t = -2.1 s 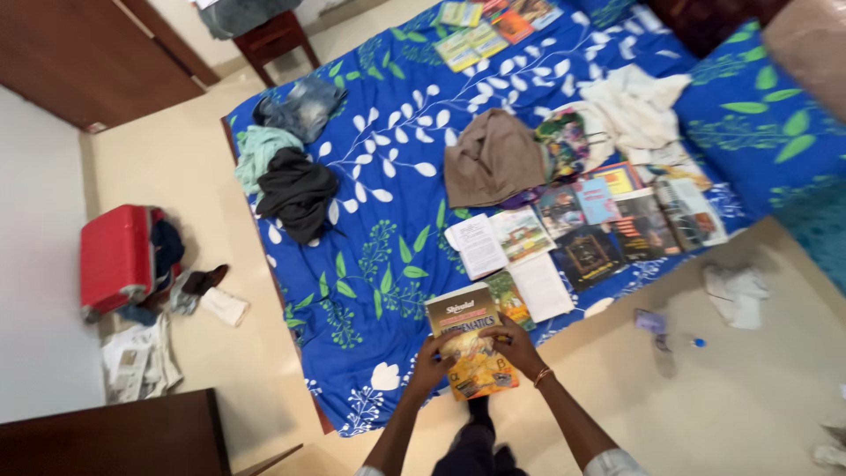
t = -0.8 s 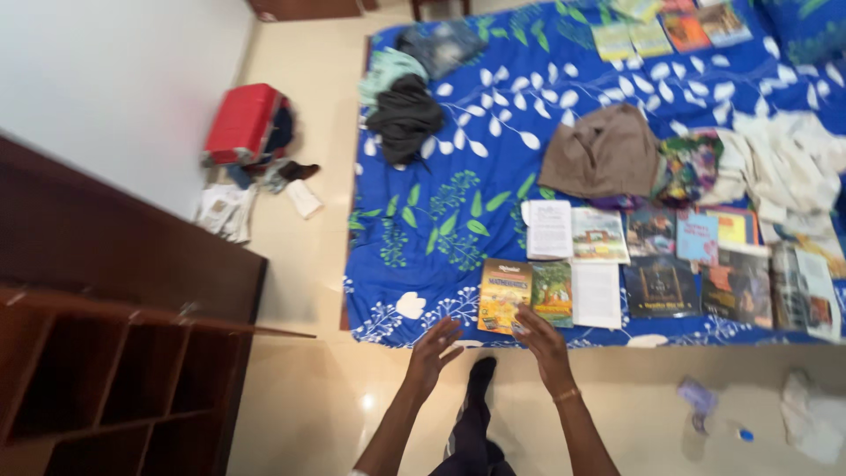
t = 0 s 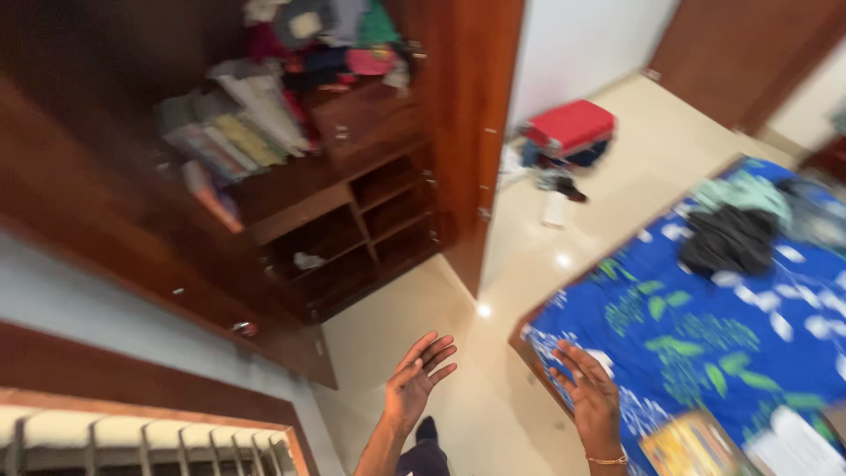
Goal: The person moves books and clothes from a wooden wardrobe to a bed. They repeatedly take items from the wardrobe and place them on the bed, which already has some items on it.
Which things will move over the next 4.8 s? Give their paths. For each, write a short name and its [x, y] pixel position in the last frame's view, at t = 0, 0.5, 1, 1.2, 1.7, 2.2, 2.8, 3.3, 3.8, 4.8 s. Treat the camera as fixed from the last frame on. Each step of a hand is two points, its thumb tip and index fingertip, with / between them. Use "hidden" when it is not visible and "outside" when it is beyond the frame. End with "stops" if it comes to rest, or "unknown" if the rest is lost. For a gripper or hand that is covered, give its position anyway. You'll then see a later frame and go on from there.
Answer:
orange and blue Hindi book: [211, 196] [211, 196] [211, 196] [211, 196] [205, 190] [219, 187] [295, 207] [385, 270] [493, 406] [748, 463]
left hand: [419, 360]/[436, 334] [287, 297]/[292, 272] [259, 225]/[236, 207] [235, 200]/[208, 186] [212, 187]/[175, 166] [214, 197]/[181, 176] [273, 222]/[262, 197] [347, 271]/[358, 246] [448, 416]/[479, 361] [708, 443]/[719, 421]
right hand: [581, 374]/[572, 349] [395, 267]/[386, 257] [319, 196]/[306, 190] [289, 175]/[277, 172] [215, 184]/[189, 164] [208, 168]/[208, 159] [255, 171]/[262, 151] [354, 284]/[373, 269] [465, 442]/[492, 420] outside

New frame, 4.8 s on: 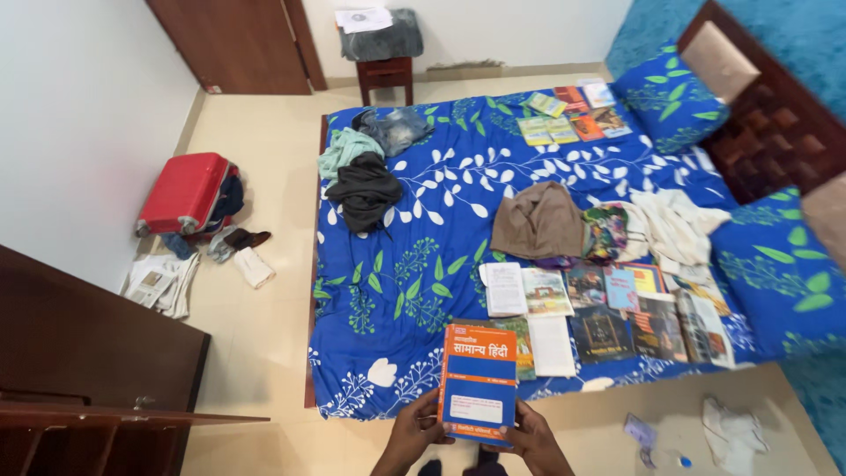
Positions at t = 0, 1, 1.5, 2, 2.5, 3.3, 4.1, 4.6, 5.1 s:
orange and blue Hindi book: [478, 383] [470, 290] stops
left hand: [447, 424]/[441, 388] [463, 301]/[453, 284] [472, 317]/[464, 300] [414, 331]/[407, 317] outside outside outside outside outside
right hand: [498, 427]/[497, 394] [480, 298]/[476, 289] [484, 295]/[483, 289] [460, 298]/[453, 293] [321, 400]/[300, 404] outside outside outside outside

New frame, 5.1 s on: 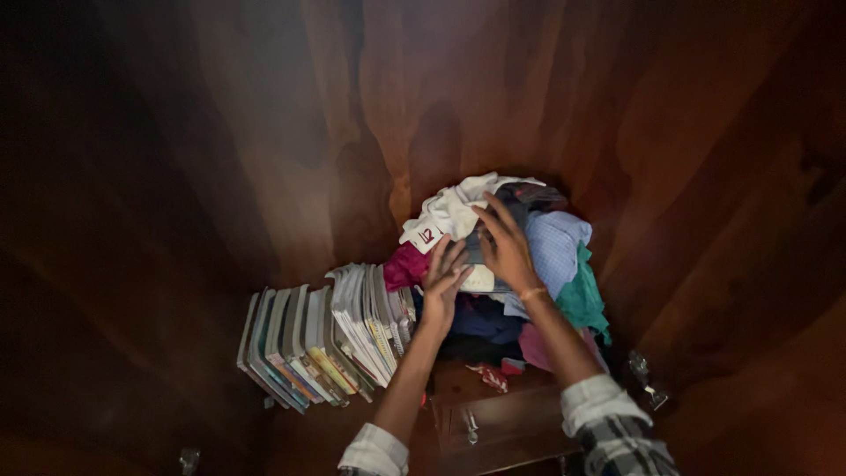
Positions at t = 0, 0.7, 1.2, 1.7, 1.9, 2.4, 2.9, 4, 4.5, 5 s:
white printed T-shirt: [453, 209] [462, 209] [530, 281] [580, 347] [582, 393] outside outside outside outside hidden
left hand: [457, 271]/[447, 236] [446, 258]/[428, 235] [463, 291]/[456, 253] [507, 338]/[452, 296] [582, 435]/[519, 353] outside/[491, 454] outside outside unknown
right hand: [483, 235]/[475, 206] [491, 189]/[499, 184] [611, 244]/[610, 235] [679, 340]/[686, 319] [675, 379]/[662, 348] outside outside unknown

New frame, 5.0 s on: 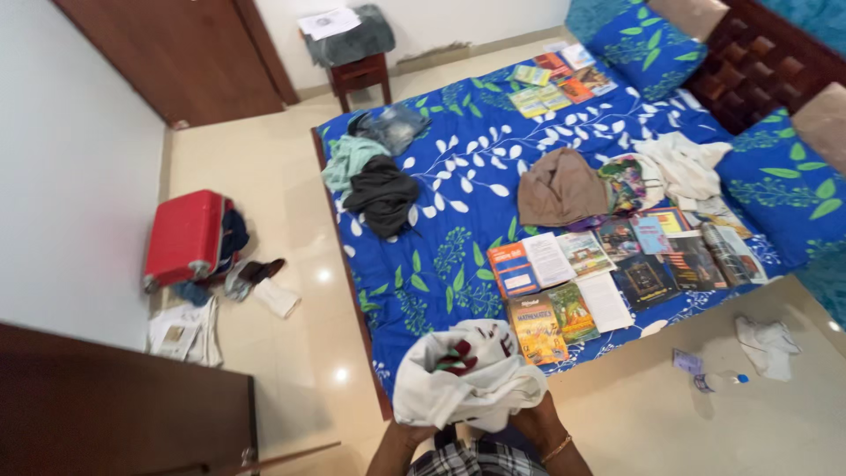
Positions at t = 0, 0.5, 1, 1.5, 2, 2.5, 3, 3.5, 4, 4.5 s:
white printed T-shirt: [467, 374] [525, 319] [533, 246] [515, 220] [505, 204] [502, 205] [502, 205] [502, 205] hidden hidden
left hand: [472, 383]/[465, 341] [480, 334]/[482, 320] [510, 252]/[499, 236] [502, 220]/[495, 213] [499, 200]/[485, 191] [476, 208]/[469, 197] [419, 315]/[411, 284] outside outside outside
right hand: [531, 369]/[506, 347] [593, 299]/[572, 277] [584, 208]/[565, 197] [547, 189]/[535, 181] [534, 198]/[527, 181] [548, 189]/[539, 172] [530, 267]/[510, 243] [492, 347]/[454, 333] outside outside

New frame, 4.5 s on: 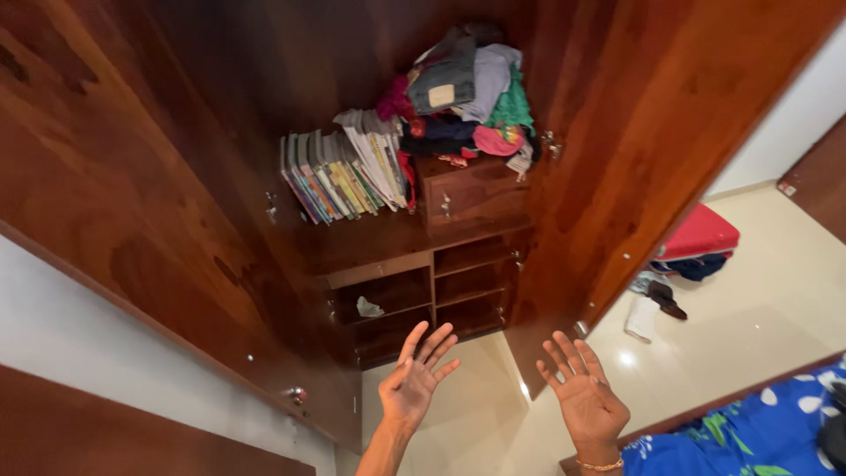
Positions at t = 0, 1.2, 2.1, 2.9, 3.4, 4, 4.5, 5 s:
light blue checked shirt: [488, 79] [488, 79] [488, 78] [507, 160] [503, 181] [513, 289] [523, 337] [620, 439]
left hand: [409, 358]/[427, 320] [410, 166]/[418, 150] [446, 104]/[447, 88] [471, 148]/[473, 131] [454, 183]/[457, 172] [428, 238]/[430, 224] [527, 372]/[519, 322] [546, 377]/[549, 375]
right hand: [596, 379]/[577, 340] [501, 157]/[495, 143] [487, 87]/[491, 86] [534, 154]/[532, 153] [517, 194]/[517, 195] [526, 248]/[524, 253] [559, 328]/[556, 334] [724, 442]/[715, 444]

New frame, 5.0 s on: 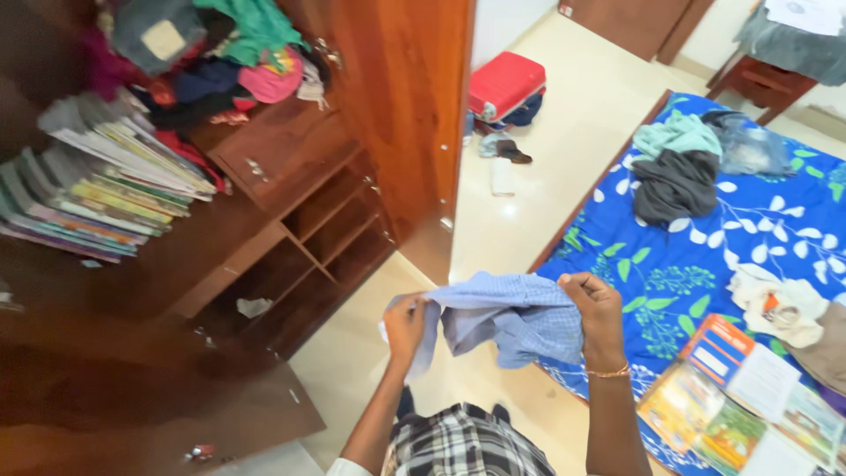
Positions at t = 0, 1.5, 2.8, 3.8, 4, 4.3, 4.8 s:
light blue checked shirt: [500, 317] [569, 205] [635, 32] outside outside outside outside
left hand: [423, 300]/[426, 296] [534, 208]/[522, 173] [586, 34]/[591, 43] outside outside outside outside
right hand: [566, 282]/[561, 286] [603, 229]/[592, 220] unknown

